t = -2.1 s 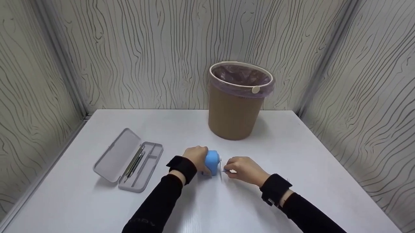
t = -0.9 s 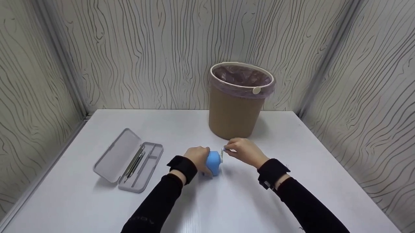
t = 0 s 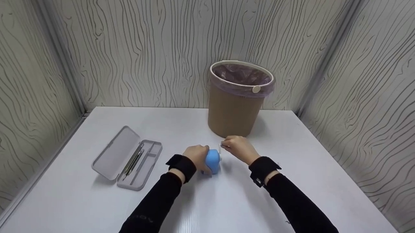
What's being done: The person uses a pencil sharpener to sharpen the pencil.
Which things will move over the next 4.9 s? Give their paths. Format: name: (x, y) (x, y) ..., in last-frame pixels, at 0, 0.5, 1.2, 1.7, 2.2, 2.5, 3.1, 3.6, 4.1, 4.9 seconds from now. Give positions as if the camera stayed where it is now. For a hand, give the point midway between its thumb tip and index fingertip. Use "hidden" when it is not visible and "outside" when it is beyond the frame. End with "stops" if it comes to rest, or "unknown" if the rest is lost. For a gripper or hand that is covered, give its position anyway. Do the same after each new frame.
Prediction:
right hand: (227, 152) (226, 154) (228, 168) (228, 173) (229, 178) (230, 179) (232, 175) (232, 165) (231, 158) (226, 152)

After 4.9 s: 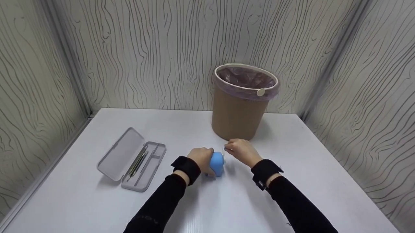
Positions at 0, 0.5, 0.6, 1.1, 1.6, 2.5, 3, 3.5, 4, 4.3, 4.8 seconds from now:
right hand: (230, 155) (229, 161) (229, 162) (231, 171) (232, 174) (234, 182) (236, 179) (237, 173) (236, 168) (236, 162) (231, 155)

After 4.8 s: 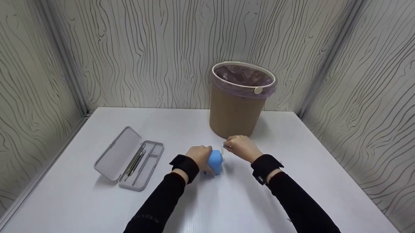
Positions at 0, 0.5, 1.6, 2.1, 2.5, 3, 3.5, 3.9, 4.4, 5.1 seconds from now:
right hand: (230, 153) (229, 155) (230, 171) (230, 175) (232, 178) (234, 179) (235, 175) (236, 169) (233, 156) (229, 156)

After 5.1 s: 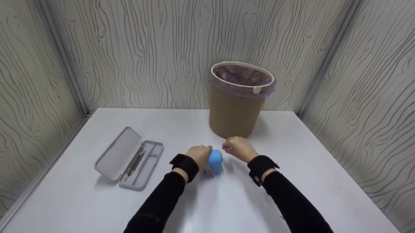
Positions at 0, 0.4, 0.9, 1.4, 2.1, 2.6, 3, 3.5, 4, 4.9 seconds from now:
right hand: (229, 155) (229, 157) (230, 162) (230, 173) (232, 178) (235, 178) (235, 173) (236, 161) (230, 154) (228, 155)

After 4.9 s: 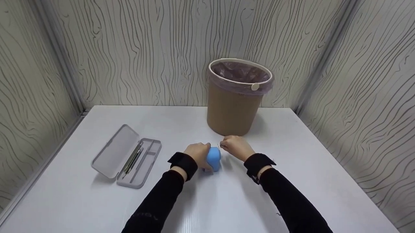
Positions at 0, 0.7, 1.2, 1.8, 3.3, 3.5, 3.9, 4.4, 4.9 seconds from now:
right hand: (226, 153) (227, 166) (229, 173) (232, 176) (228, 150) (228, 152) (228, 161) (229, 170) (230, 175)

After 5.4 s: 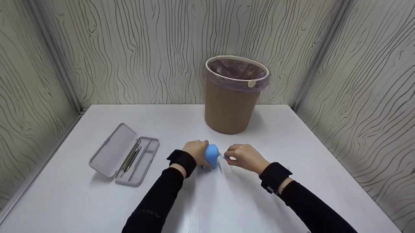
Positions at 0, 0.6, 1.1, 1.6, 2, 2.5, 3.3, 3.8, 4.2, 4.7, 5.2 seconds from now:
right hand: (232, 165) (228, 150) (225, 150) (227, 160) (226, 163) (228, 168) (232, 169) (231, 155) (228, 149) (224, 150) (226, 158)

